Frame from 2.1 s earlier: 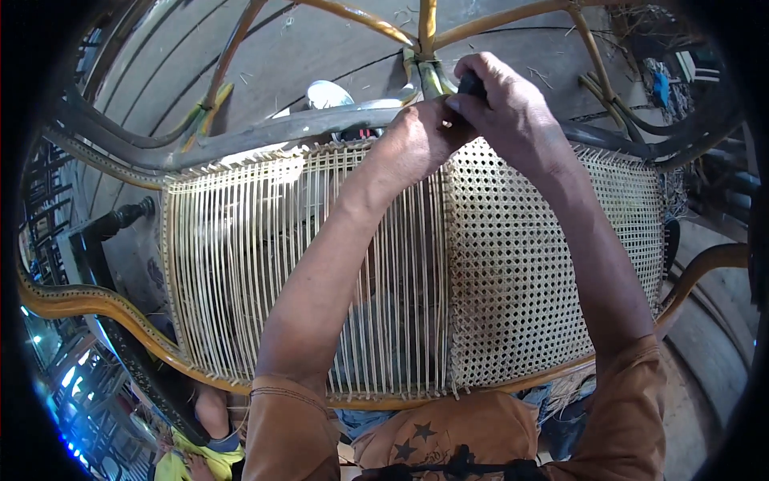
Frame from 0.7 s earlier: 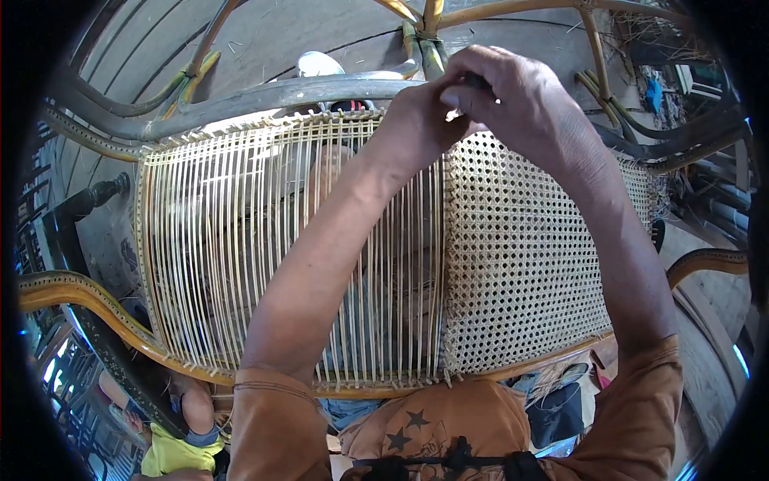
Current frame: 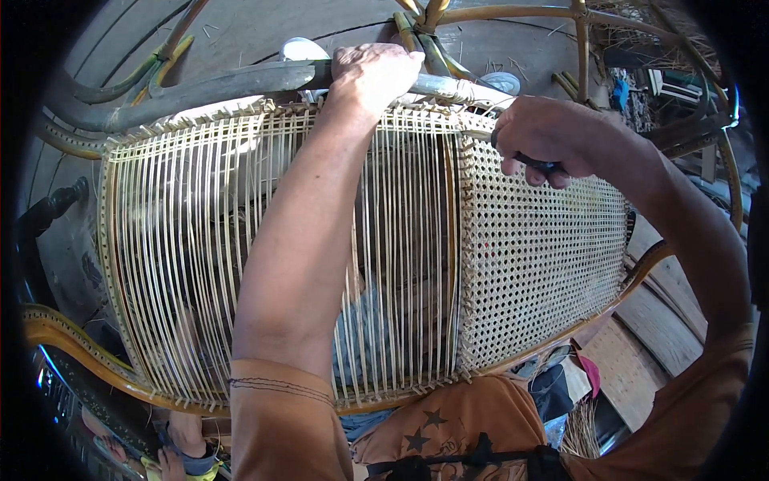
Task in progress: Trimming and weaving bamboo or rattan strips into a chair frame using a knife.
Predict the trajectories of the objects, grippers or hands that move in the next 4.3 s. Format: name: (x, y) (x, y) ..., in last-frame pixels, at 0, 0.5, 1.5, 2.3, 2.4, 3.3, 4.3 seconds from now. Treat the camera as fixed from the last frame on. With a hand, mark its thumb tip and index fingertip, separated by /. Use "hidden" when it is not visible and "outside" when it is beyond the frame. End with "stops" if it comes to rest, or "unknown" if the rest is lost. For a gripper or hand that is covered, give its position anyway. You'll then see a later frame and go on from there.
dark-handled knife: (502, 144) (501, 142) (501, 125) (509, 144) (508, 146) (492, 128) (588, 349)
left hand: (425, 56)/(393, 69) (421, 53)/(396, 71) (413, 58)/(388, 71) (413, 55)/(387, 66) (412, 55)/(386, 66) (409, 55)/(386, 69) (361, 21)/(347, 18)
right hand: (508, 151)/(511, 163) (520, 166)/(503, 139) (514, 121)/(497, 113) (525, 155)/(508, 135) (522, 156)/(502, 136) (508, 141)/(506, 145) (574, 359)/(573, 354)

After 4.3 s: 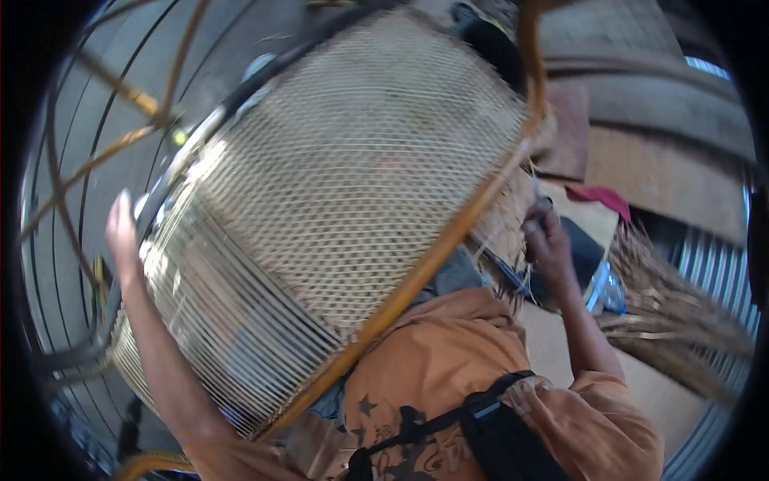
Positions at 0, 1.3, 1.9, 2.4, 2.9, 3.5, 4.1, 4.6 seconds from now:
thin metal awl: hidden (487, 296) (372, 252) (165, 168) hidden hidden (170, 201) (176, 193)
left hand: (123, 197)/(125, 192) (438, 265)/(436, 256) (347, 305)/(342, 295) (185, 168)/(180, 157) (194, 170)/(198, 170) (162, 160)/(171, 173) (165, 166)/(171, 177) (163, 168)/(171, 174)
right hand: (528, 225)/(526, 220) (497, 295)/(496, 292) (467, 105)/(441, 92) (120, 134)/(136, 143) (129, 165)/(147, 166) (129, 186)/(152, 191) (136, 174)/(160, 182) (138, 170)/(160, 178)

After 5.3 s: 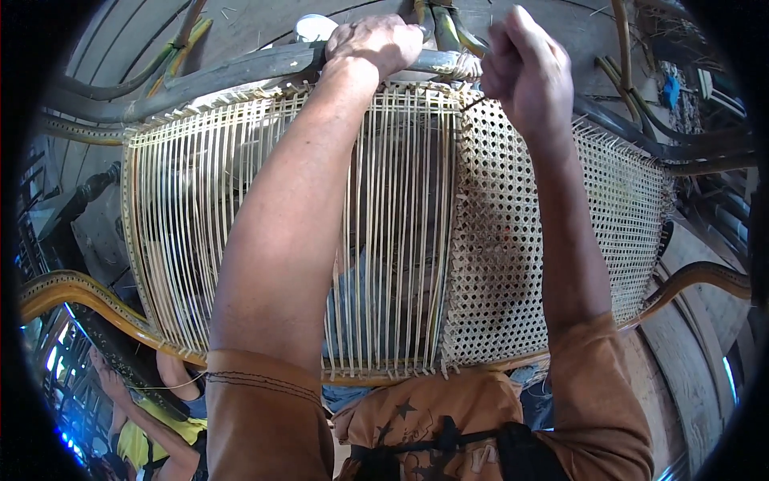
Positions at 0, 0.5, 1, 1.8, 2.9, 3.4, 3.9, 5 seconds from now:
thin metal awl: (476, 102) (472, 95) (479, 100) (492, 109) (465, 106) (524, 72) (470, 97) (466, 111)
right hand: (514, 15)/(494, 55) (499, 5)/(484, 39) unknown

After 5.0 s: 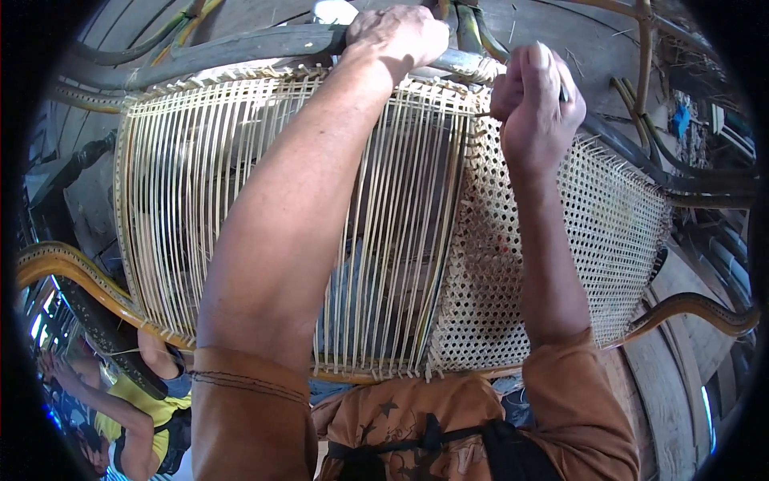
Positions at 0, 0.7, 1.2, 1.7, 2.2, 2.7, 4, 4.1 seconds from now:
left hand: (445, 19)/(421, 34) (434, 26)/(417, 37) (434, 26)/(418, 30) (431, 31)/(422, 35) (427, 31)/(417, 36) (425, 33)/(416, 37) (460, 106)/(451, 96) (461, 107)/(455, 97)
right hand: (534, 38)/(508, 69) (541, 44)/(514, 76) (489, 22)/(473, 53) (521, 27)/(501, 60) (526, 41)/(505, 61) (534, 15)/(517, 46) (482, 364)/(485, 357) (482, 363)/(486, 355)

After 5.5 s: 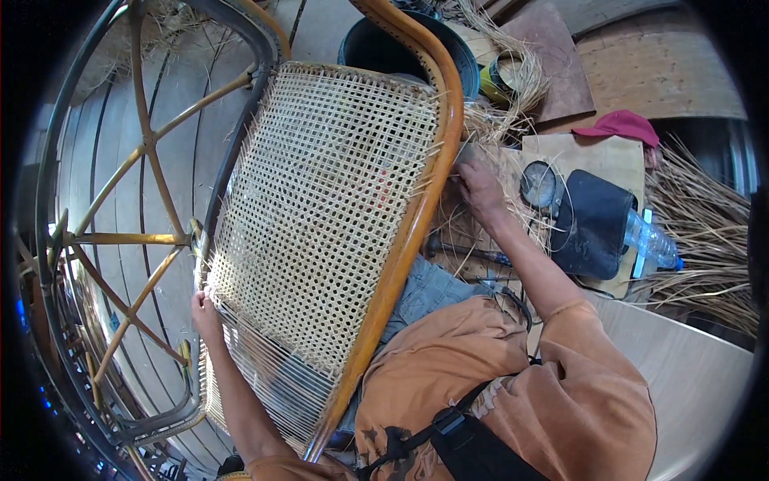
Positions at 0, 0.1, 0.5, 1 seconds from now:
dark-handled knife: (458, 164) (456, 165) (459, 181) (514, 211)
left hand: (207, 298)/(205, 293) (204, 305)/(202, 301) (218, 327)/(213, 318) (429, 287)/(427, 272)
right hand: (460, 178)/(458, 174) (458, 179)/(457, 177) (472, 186)/(466, 183) (521, 210)/(522, 213)

